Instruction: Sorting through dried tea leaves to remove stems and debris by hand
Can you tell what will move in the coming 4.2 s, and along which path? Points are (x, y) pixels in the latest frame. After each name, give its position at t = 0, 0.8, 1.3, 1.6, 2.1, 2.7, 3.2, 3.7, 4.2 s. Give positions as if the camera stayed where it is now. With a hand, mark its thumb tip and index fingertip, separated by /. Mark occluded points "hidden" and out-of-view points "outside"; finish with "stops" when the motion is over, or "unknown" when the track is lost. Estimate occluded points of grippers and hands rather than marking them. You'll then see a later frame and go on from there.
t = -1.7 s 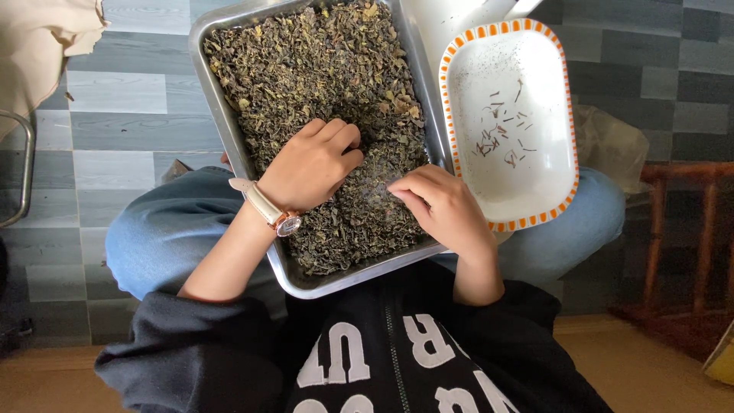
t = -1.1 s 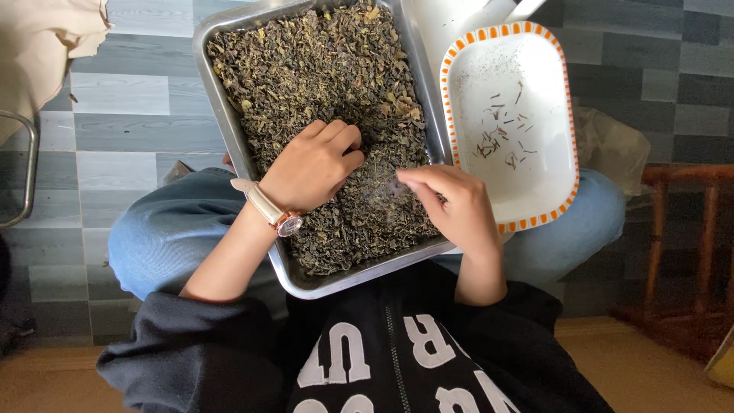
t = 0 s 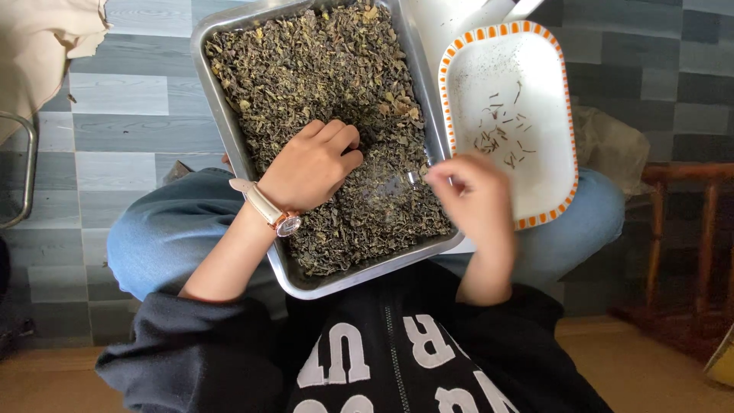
left hand: (343, 165)/(347, 161) (343, 163)/(348, 160) (341, 163)/(347, 159) (341, 163)/(348, 160) (342, 163)/(349, 160) (344, 160)/(349, 161) (349, 157)/(352, 158) (353, 157)/(351, 159) (358, 204)/(357, 203)
right hand: (431, 170)/(430, 172) (412, 183)/(415, 188) (422, 178)/(425, 172) (420, 177)/(412, 174) (439, 162)/(431, 158) (406, 183)/(422, 149) (305, 276)/(297, 255) (343, 257)/(349, 255) (375, 206)/(372, 212)

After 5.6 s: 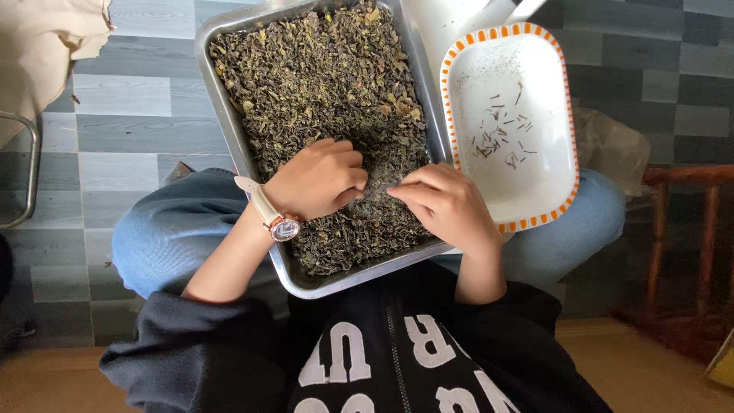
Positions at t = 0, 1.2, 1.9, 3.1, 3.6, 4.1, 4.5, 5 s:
left hand: (358, 189)/(356, 187) (359, 169)/(356, 171) (352, 177)/(357, 174) (371, 192)/(375, 184) (352, 181)/(353, 173) (341, 167)/(349, 157) (350, 164)/(359, 163) (347, 159)/(354, 158)
right hand: (407, 190)/(395, 195) (399, 195)/(399, 199) (402, 190)/(396, 190) (387, 195)/(383, 199) (500, 144)/(512, 149) (476, 149)/(488, 147) (413, 167)/(405, 158) (405, 181)/(396, 178)

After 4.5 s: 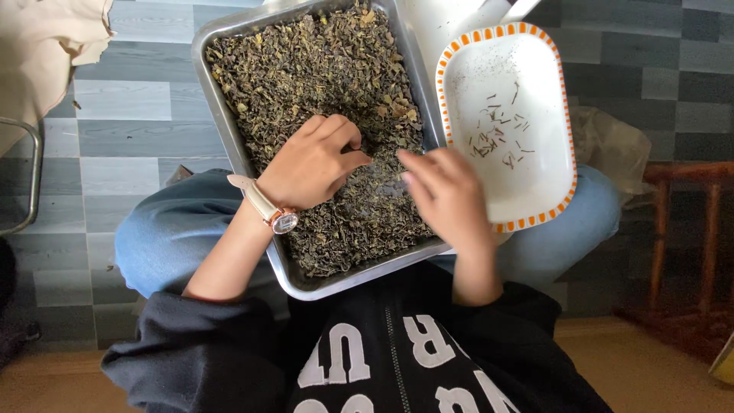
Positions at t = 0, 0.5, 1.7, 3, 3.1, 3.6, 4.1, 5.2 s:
left hand: (348, 164)/(356, 163) (344, 159)/(351, 158) (342, 159)/(349, 155) (389, 210)/(384, 212) (390, 208)/(387, 211) (385, 203)/(381, 203) (384, 199)/(381, 198) (354, 176)/(349, 172)
right hand: (410, 166)/(402, 157) (402, 181)/(394, 177) (394, 188)/(398, 195) (391, 207)/(395, 211) (393, 207)/(400, 212) (389, 208)/(391, 199) (398, 200)/(394, 206) (424, 181)/(423, 176)

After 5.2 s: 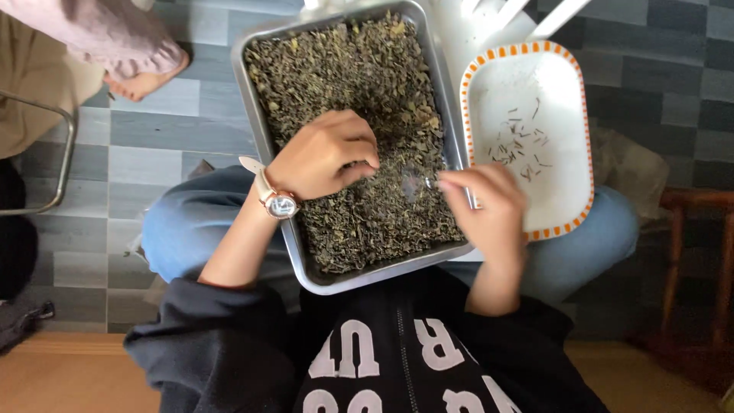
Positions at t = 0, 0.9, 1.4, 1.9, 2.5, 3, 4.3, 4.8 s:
right hand: (442, 178)/(442, 173) (404, 186)/(399, 176) (405, 192)/(403, 184) (410, 185)/(409, 187) (407, 180)/(398, 167) (408, 197)/(396, 192) (397, 192)/(391, 192) (403, 194)/(401, 198)

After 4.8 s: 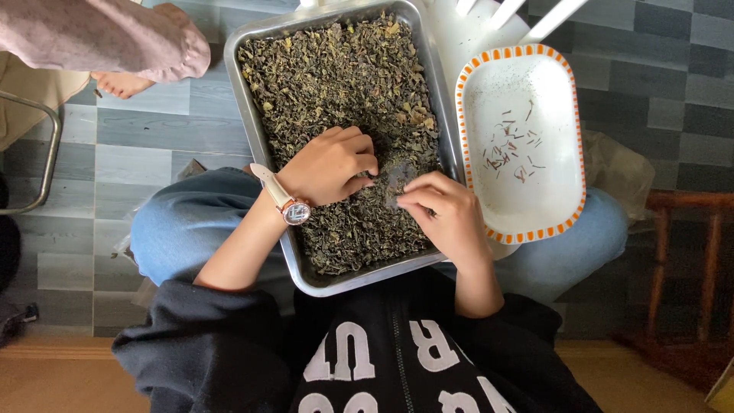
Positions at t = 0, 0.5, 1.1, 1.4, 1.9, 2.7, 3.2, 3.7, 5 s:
small tea stem: hidden hidden (402, 184) (429, 175) (459, 182) (511, 194) stops
right hand: (404, 198)/(402, 202) (407, 195)/(394, 195) (414, 189)/(404, 187) (438, 174)/(433, 167) (437, 182)/(433, 178) (395, 204)/(395, 207) (393, 209)/(394, 205) (394, 203)/(397, 210) (400, 197)/(401, 201)

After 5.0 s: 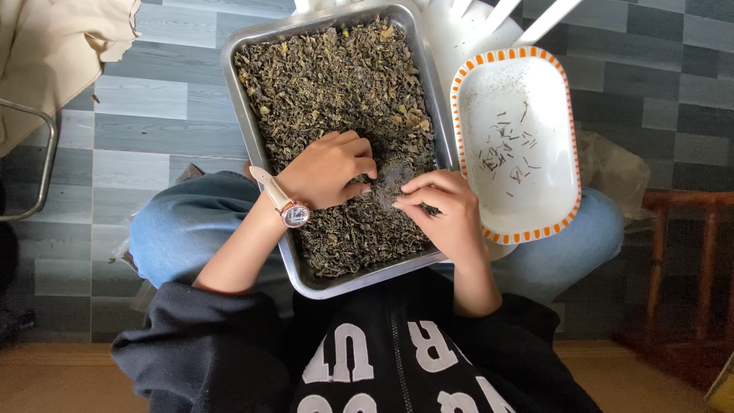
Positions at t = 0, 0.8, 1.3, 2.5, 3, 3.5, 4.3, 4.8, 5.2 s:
left hand: (368, 187)/(368, 175) (369, 188)/(369, 176) (369, 187)/(369, 173) (371, 182)/(374, 173) (358, 171)/(368, 153) (357, 170)/(368, 153) (357, 169)/(369, 151) (359, 171)/(370, 154) (377, 178)/(380, 167)
right hand: (399, 197)/(400, 202) (405, 196)/(406, 201) (424, 186)/(411, 173) (453, 169)/(450, 165) (397, 190)/(389, 167) (404, 192)/(399, 177) (400, 194)/(395, 183) (403, 192)/(396, 185) (403, 193)/(400, 189)

